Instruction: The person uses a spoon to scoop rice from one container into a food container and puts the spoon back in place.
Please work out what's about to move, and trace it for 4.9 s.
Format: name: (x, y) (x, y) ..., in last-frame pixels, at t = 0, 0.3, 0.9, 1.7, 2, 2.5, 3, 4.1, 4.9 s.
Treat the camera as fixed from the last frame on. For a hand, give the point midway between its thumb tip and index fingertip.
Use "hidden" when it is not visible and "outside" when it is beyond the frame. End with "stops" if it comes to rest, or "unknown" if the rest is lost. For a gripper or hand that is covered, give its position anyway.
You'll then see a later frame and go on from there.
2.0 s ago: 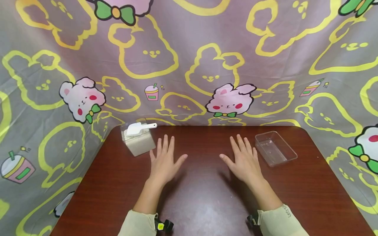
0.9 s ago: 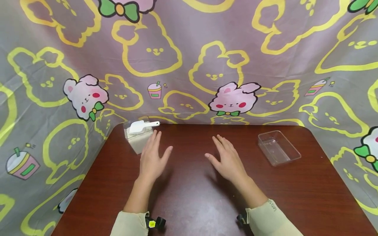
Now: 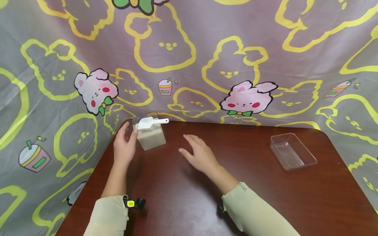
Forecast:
clear square rice container: (150, 134) (150, 134) (150, 134) (160, 136) (163, 138) (169, 141) (174, 145) (189, 154) (206, 171)
white plastic scoop: (151, 123) (151, 123) (151, 123) (162, 127) (165, 128) (170, 132) (176, 135) (192, 145) (211, 163)
left hand: (131, 126) (127, 124) (130, 120) (143, 127) (146, 129) (151, 132) (156, 137) (172, 146) (189, 157)
right hand: (181, 142) (171, 140) (167, 138) (172, 133) (175, 134) (182, 135) (188, 138) (206, 149) (225, 174)

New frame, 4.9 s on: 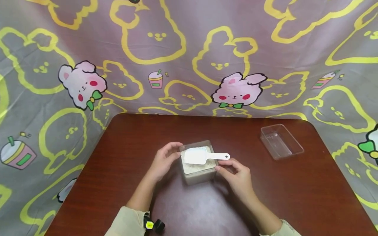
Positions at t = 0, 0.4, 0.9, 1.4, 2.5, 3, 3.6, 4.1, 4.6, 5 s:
clear square rice container: (198, 163) (203, 170) (206, 176) (207, 176) stops
white plastic scoop: (203, 156) (208, 163) (211, 170) (213, 171) stops
shallow clear rectangular food container: (281, 142) (281, 142) (281, 142) (281, 142) (281, 142) (281, 142) (278, 140) (278, 140) (269, 140) (252, 138)
left hand: (181, 150) (186, 155) (190, 159) (192, 159) (193, 159) (193, 159) (195, 160) stops
right hand: (217, 166) (222, 175) (225, 185) (226, 188) (239, 187) (266, 159) (280, 138) (281, 139) (273, 139) (258, 138)

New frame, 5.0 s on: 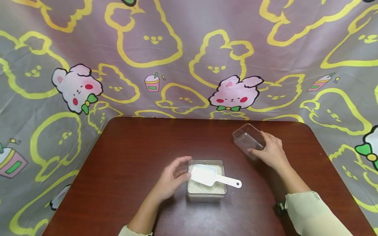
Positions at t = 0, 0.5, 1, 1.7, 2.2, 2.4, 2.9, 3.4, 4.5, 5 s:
shallow clear rectangular food container: (250, 141) (231, 139) (213, 139) (205, 138) stops
right hand: (256, 140) (236, 139) (218, 137) (210, 136) (209, 136) (210, 135) (222, 141) (223, 173) (225, 176) (222, 173)

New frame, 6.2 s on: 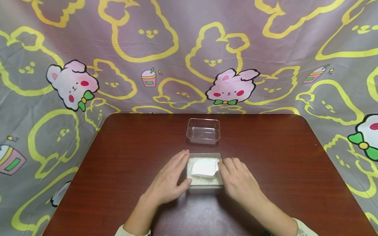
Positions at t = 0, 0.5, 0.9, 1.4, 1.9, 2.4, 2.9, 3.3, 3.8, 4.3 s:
right hand: (222, 167) (224, 167) (230, 163) (227, 162) (224, 158) (218, 162) (215, 164) (218, 165) (222, 165) (225, 164)

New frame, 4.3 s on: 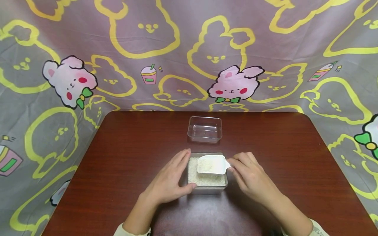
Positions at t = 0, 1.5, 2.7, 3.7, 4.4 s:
white plastic scoop: (216, 165) (217, 162) (219, 125) (206, 126) (211, 123)
right hand: (228, 166) (230, 163) (230, 127) (214, 124) (220, 122)

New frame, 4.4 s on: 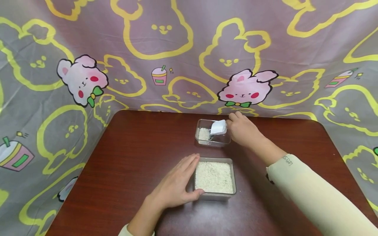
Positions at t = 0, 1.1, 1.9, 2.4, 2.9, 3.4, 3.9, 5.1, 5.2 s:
white plastic scoop: (220, 127) (229, 165) (222, 173) (218, 175) (217, 176) (216, 176) (216, 176) (227, 173) (227, 173)
right hand: (230, 126) (242, 160) (235, 169) (232, 175) (231, 174) (228, 178) (228, 178) (240, 177) (240, 176)

